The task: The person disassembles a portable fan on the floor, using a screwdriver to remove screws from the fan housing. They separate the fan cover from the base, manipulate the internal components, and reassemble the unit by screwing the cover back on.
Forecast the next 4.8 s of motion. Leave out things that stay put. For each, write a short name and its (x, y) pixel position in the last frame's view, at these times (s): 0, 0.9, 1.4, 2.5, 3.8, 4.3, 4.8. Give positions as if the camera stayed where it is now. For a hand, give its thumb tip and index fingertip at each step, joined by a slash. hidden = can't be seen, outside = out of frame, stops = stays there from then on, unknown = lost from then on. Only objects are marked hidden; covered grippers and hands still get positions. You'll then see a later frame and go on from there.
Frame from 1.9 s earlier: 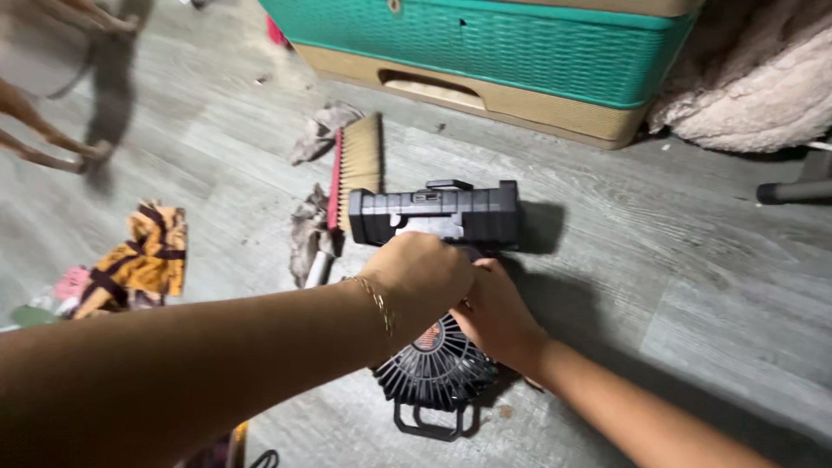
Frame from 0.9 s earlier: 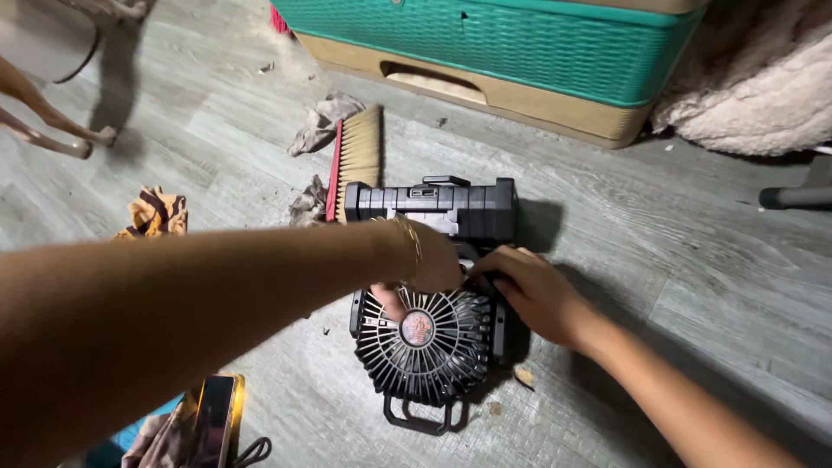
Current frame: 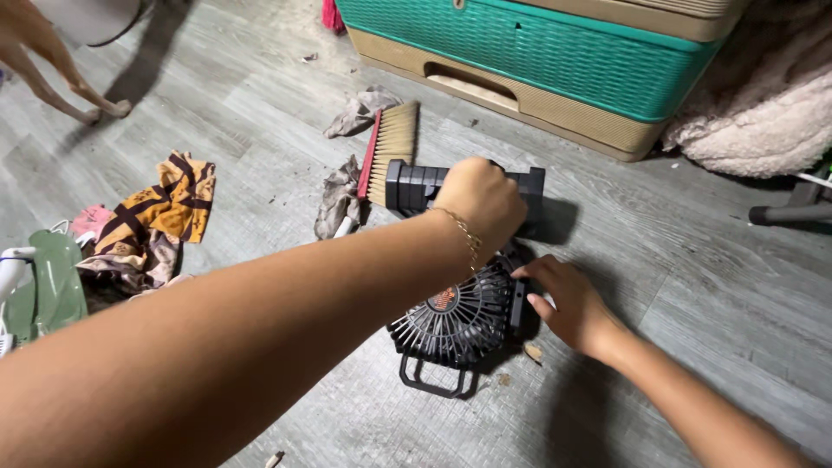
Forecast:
black portable fan: (458, 266) (462, 269) (468, 269) (475, 283) (471, 275) stops
dark-handled screwdriver: (497, 168) hidden hidden hidden hidden (513, 261) (512, 257)
left hand: (491, 225)/(483, 226) (467, 234)/(455, 246) (508, 284)/(510, 276) (498, 281)/(495, 260) (498, 284)/(502, 256) (497, 274)/(478, 264) (499, 273)/(472, 259)
right hand: (532, 298)/(519, 274) (528, 283)/(516, 258) (527, 281)/(526, 272) (505, 287)/(504, 281) (489, 292)/(486, 281) (500, 278)/(489, 260) (489, 276)/(490, 251)

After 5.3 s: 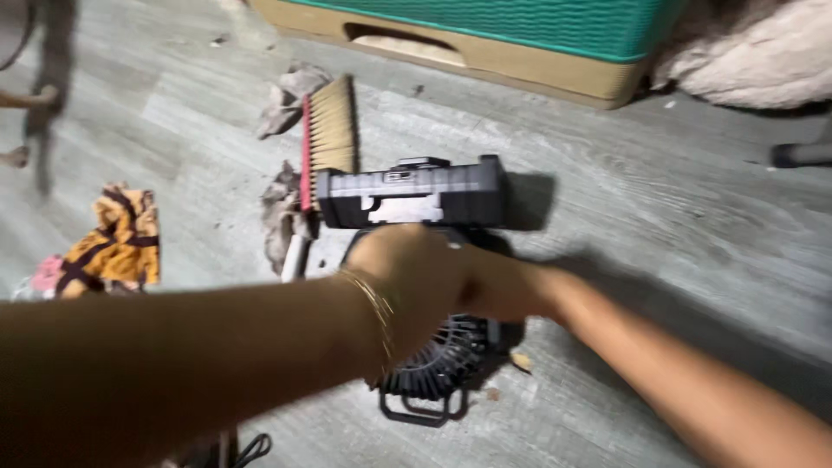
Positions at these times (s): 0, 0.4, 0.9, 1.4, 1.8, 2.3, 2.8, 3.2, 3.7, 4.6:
black portable fan: (416, 276) (411, 276) (417, 271) (407, 279) (412, 280) (394, 277) (412, 278) (411, 269) (417, 280) (422, 269)
left hand: (415, 330)/(428, 296) (426, 292)/(422, 274) (410, 300)/(416, 240) (396, 298)/(401, 298) (441, 291)/(403, 257) (437, 299)/(389, 284) (425, 293)/(420, 287) (409, 309)/(407, 302) (413, 307)/(413, 274) (459, 281)/(423, 228)
right hand: (440, 311)/(423, 299) (414, 291)/(423, 281) (413, 277)/(415, 257) (428, 304)/(406, 279) (421, 284)/(419, 242) (418, 288)/(410, 261) (420, 298)/(417, 283) (456, 315)/(464, 241) (461, 318)/(471, 252) (462, 311)/(455, 262)

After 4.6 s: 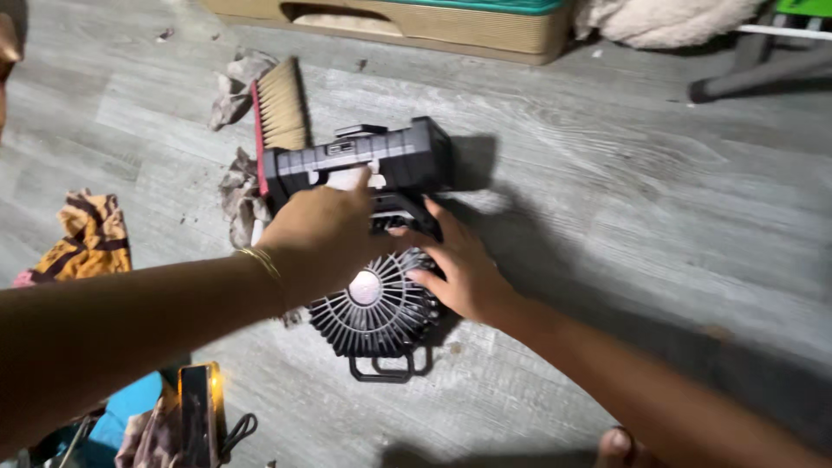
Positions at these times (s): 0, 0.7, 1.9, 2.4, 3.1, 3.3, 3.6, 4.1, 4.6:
left hand: (395, 246)/(356, 200) (354, 264)/(342, 243) (356, 251)/(345, 235) (338, 262)/(340, 258) (388, 226)/(367, 259) (337, 275)/(346, 267) (360, 266)/(354, 241) (370, 238)/(364, 237) (382, 219)/(370, 225)
right hand: (409, 277)/(395, 230) (410, 274)/(399, 229) (411, 279)/(402, 236) (410, 278)/(399, 235) (409, 276)/(400, 233) (408, 276)/(399, 234) (410, 276)/(401, 236) (416, 275)/(410, 235) (425, 254)/(441, 188)

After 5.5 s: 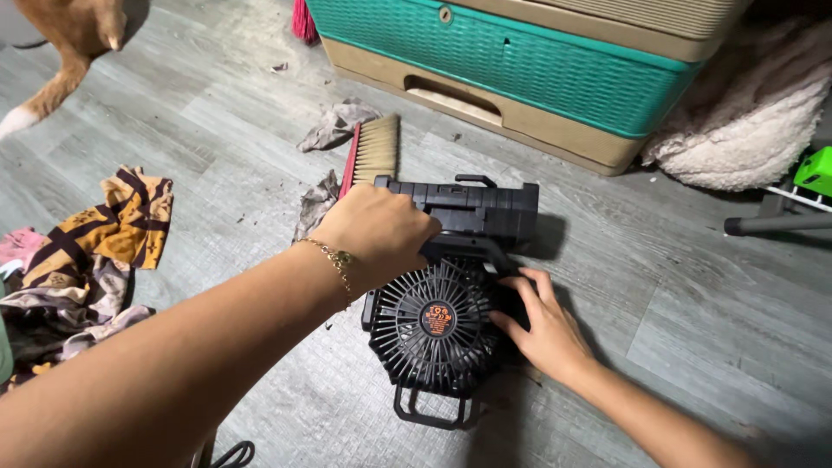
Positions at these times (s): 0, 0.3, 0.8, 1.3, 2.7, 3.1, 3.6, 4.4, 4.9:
black portable fan: (446, 286) (448, 281) (448, 281) (464, 253) (464, 261) (465, 256) (458, 256) (462, 256) (462, 263)
dark-handled screwdriver: (433, 250) (431, 256) (420, 260) (477, 320) hidden hidden hidden hidden hidden
left hand: (425, 270)/(413, 243) (429, 277)/(418, 250) (416, 281)/(404, 253) (467, 335)/(449, 314) (526, 356)/(517, 335) (472, 370)/(482, 351) (501, 382)/(498, 378) (500, 357)/(494, 348) (469, 356)/(476, 342)
right hand: (494, 317)/(504, 280) (468, 353)/(508, 267) (478, 327)/(513, 281) (510, 291)/(528, 247) (514, 351)/(508, 332) (509, 348)/(509, 340) (513, 348)/(499, 341) (502, 351)/(495, 349) (499, 352)/(488, 338)

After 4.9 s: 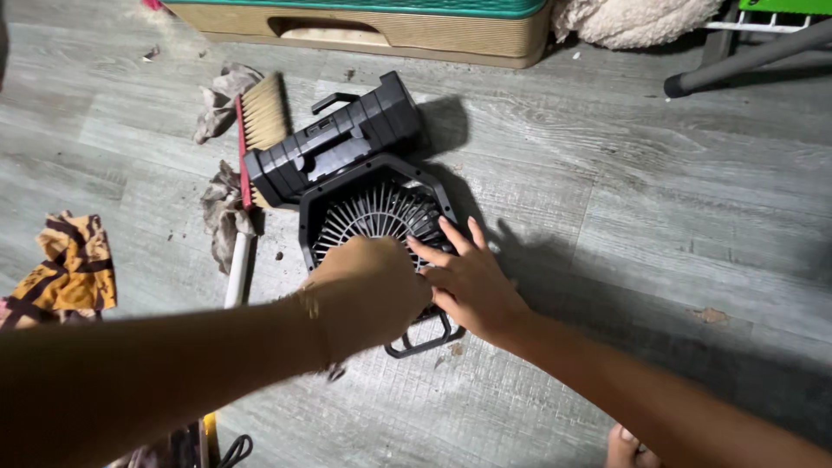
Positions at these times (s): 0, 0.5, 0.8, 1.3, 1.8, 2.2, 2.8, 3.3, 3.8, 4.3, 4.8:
left hand: (381, 308)/(389, 292) (410, 303)/(369, 297) (404, 306)/(382, 302) (432, 307)/(395, 283) (397, 307)/(384, 304) (429, 326)/(391, 306) (386, 303)/(420, 271) (377, 311)/(381, 302) (422, 290)/(371, 296) (383, 305)/(371, 302) (403, 313)/(378, 316)

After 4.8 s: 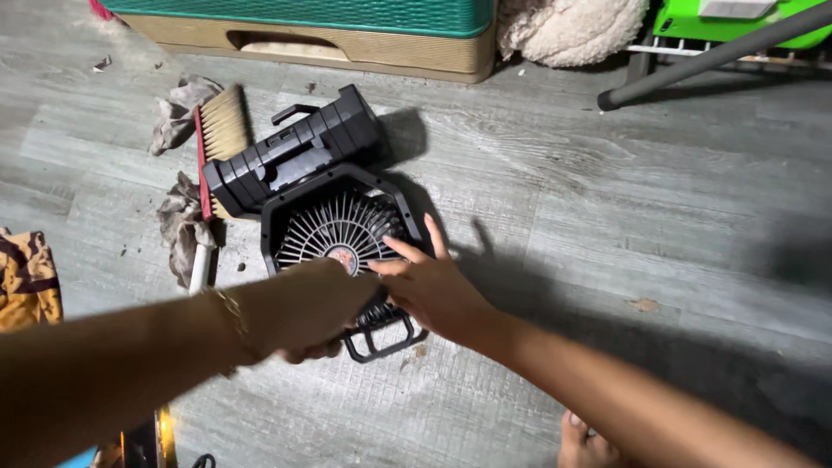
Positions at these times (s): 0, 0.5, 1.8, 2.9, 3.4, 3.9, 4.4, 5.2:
black portable fan: (328, 220) (327, 216) (328, 221) (329, 217) (307, 230) (321, 228) (317, 224) (319, 221)
left hand: (369, 319)/(344, 323) (357, 324)/(342, 318) (339, 345)/(357, 294) (359, 325)/(358, 308) (362, 299)/(353, 287) (379, 301)/(368, 289) (381, 304)/(364, 305) (381, 325)/(366, 324)
right hand: (391, 302)/(372, 283) (392, 300)/(376, 283) (386, 305)/(384, 296) (391, 299)/(379, 281) (405, 287)/(392, 265) (406, 296)/(388, 284) (419, 291)/(398, 290) (403, 304)/(392, 291)

